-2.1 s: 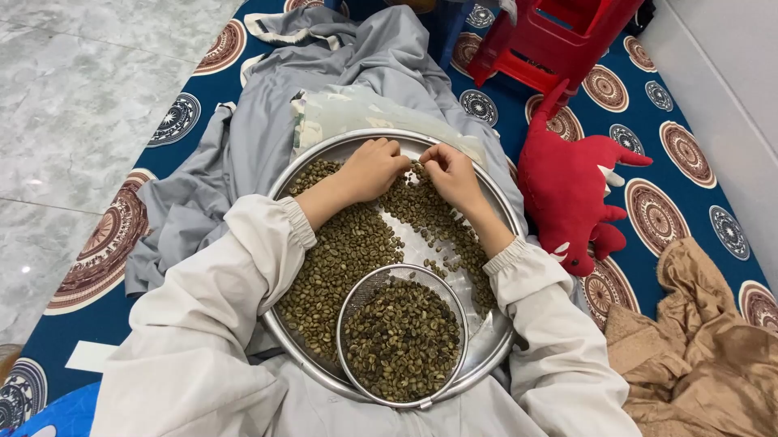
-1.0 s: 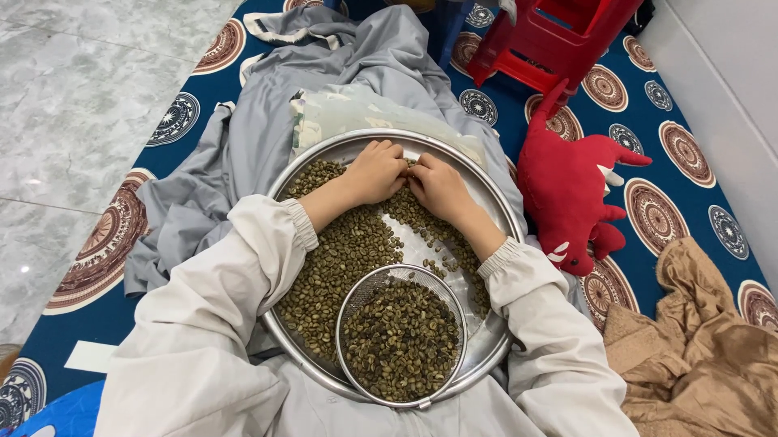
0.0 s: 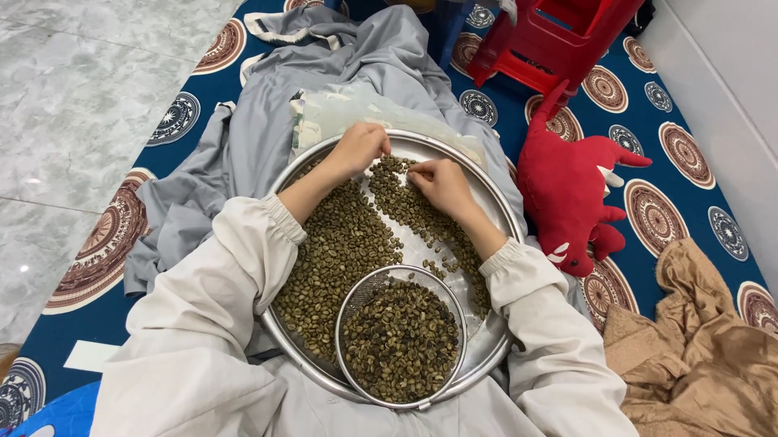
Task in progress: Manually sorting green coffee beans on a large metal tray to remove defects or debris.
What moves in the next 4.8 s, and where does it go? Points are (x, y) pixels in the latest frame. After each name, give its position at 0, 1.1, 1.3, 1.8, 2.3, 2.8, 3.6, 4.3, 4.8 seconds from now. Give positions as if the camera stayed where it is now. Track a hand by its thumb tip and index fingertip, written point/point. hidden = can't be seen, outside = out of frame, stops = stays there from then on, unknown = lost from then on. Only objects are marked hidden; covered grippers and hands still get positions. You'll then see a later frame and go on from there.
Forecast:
left hand: (385, 142)/(391, 154) (386, 167)/(382, 163) (386, 167)/(381, 160) (372, 140)/(373, 149) (372, 162)/(374, 164) (377, 146)/(377, 155) (379, 178)/(380, 177) (400, 161)/(398, 159) (404, 151)/(412, 145)
right hand: (411, 178)/(408, 172) (431, 150)/(426, 152) (432, 150)/(428, 152) (437, 150)/(437, 145) (392, 177)/(384, 169) (421, 147)/(419, 155) (404, 173)/(400, 169) (409, 156)/(403, 166) (412, 143)/(407, 156)

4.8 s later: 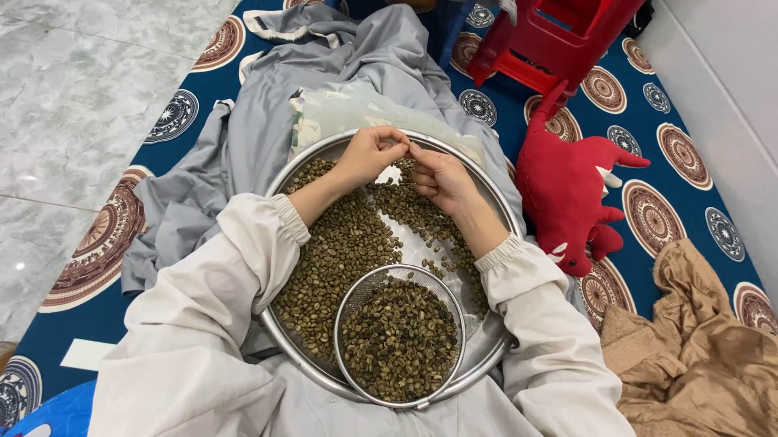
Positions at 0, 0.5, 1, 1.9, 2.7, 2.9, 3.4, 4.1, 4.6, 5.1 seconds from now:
left hand: (405, 151)/(413, 145) (402, 145)/(404, 148) (392, 152)/(393, 157) (403, 188)/(403, 184) (396, 161)/(396, 170) (403, 188)/(403, 188) stops
right hand: (413, 143)/(408, 156) (406, 158)/(407, 166) (433, 183)/(435, 177) (417, 194)/(414, 185) (452, 172)/(446, 172) (435, 186)/(422, 192) (420, 200)/(413, 191) (449, 168)/(445, 164) (422, 197)/(415, 189) (448, 180)/(444, 183)

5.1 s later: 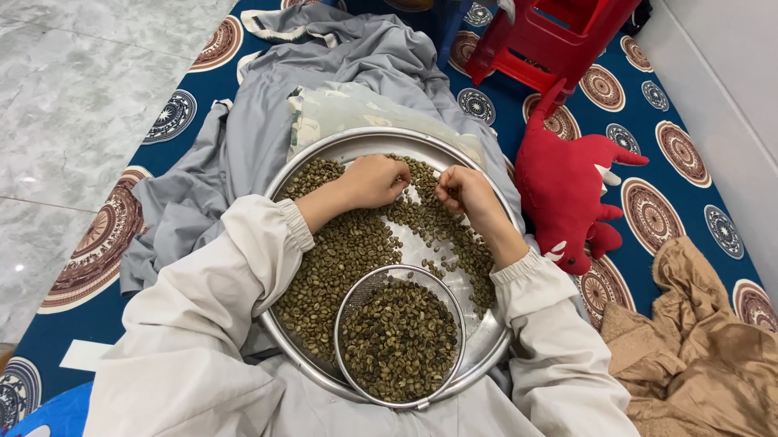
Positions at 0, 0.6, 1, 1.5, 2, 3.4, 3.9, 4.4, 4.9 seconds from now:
right hand: (449, 181)/(444, 183) (434, 199)/(432, 194) (427, 194)/(426, 190) (434, 180)/(431, 185) (427, 199)/(423, 195) (417, 197)/(415, 191) (429, 189)/(426, 186) (437, 180)/(426, 176) (429, 178)/(419, 171)

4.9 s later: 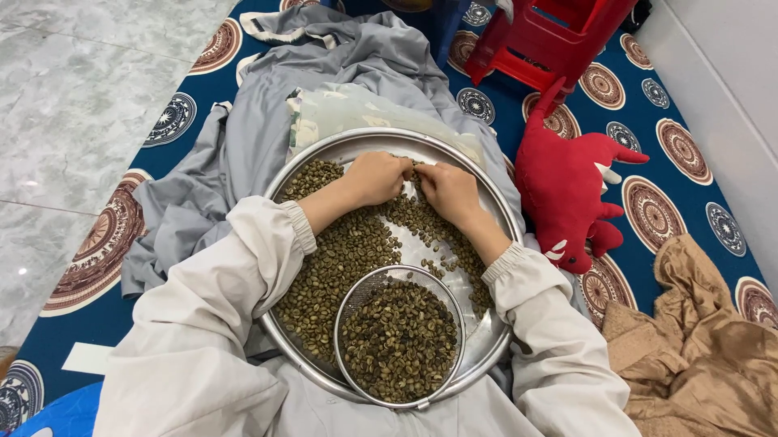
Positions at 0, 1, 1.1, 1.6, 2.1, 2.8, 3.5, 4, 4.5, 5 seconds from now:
left hand: (398, 173)/(403, 177) (394, 169)/(399, 173) (393, 168)/(398, 172) (386, 166)/(389, 167) (388, 165)/(392, 164) (400, 171)/(398, 168) (398, 139)/(391, 147) (393, 137)/(389, 143) (395, 150)/(402, 160) (392, 149)/(398, 158)
right hand: (426, 177)/(417, 170) (429, 170)/(431, 176) (444, 161)/(442, 165) (411, 178)/(401, 167) (414, 179)/(408, 174) (440, 149)/(432, 146) (414, 176)/(408, 170) (417, 175)/(415, 171) (426, 155)/(422, 160) (416, 179)/(414, 175)

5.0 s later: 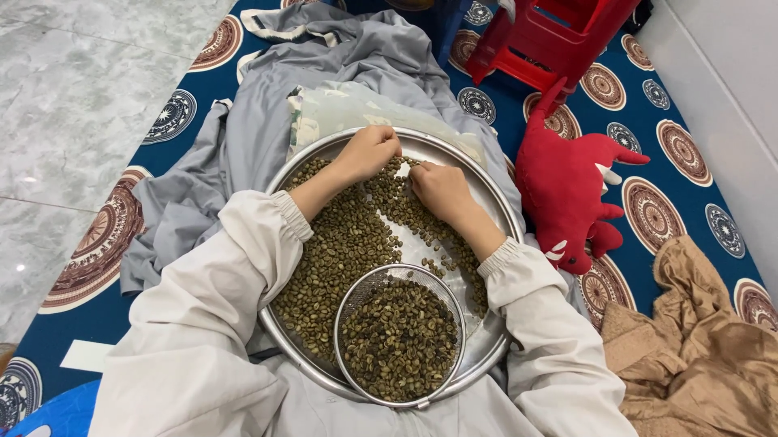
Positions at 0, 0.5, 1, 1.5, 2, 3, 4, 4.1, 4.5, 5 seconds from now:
left hand: (394, 149)/(399, 158) (389, 147)/(393, 154) (380, 176)/(383, 176) (376, 197)/(377, 197) (378, 209)/(379, 205) (399, 173)/(393, 169) (390, 194)/(391, 194) (388, 198)/(389, 197) (392, 196)/(392, 196) (393, 195)/(388, 190)
right hand: (418, 178)/(415, 175) (443, 160)/(435, 152) (415, 179)/(409, 174) (416, 201)/(413, 194) (408, 212)/(403, 209) (419, 181)/(416, 178) (431, 185)/(411, 182) (417, 198)/(407, 193) (405, 201)/(400, 195) (403, 198)/(403, 194)

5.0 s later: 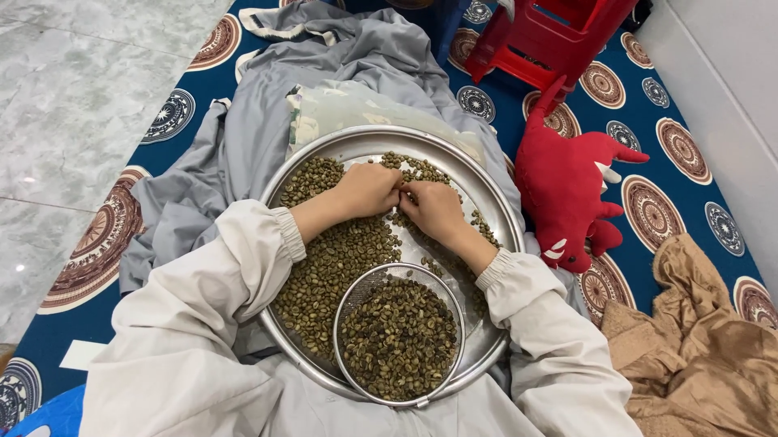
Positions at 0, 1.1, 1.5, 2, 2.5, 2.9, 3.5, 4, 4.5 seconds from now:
green coffee beans: (404, 209) (412, 204) (422, 207) (412, 211) (423, 208) (422, 210) (414, 212) (423, 210) (422, 210)
left hand: (393, 193)/(388, 188) (387, 140)/(384, 155) (403, 163)/(387, 180) (399, 191)/(399, 190) (395, 182)/(395, 178) (401, 190)/(404, 188) (398, 186)/(396, 182) (399, 179)/(398, 175) (397, 190)/(401, 184)
right hand: (403, 196)/(403, 192) (423, 187)/(419, 181) (441, 176)/(430, 179) (417, 193)/(415, 188) (434, 165)/(444, 173) (423, 180)/(421, 180) (418, 193)/(419, 188) (448, 172)/(439, 169) (423, 180)/(419, 174)

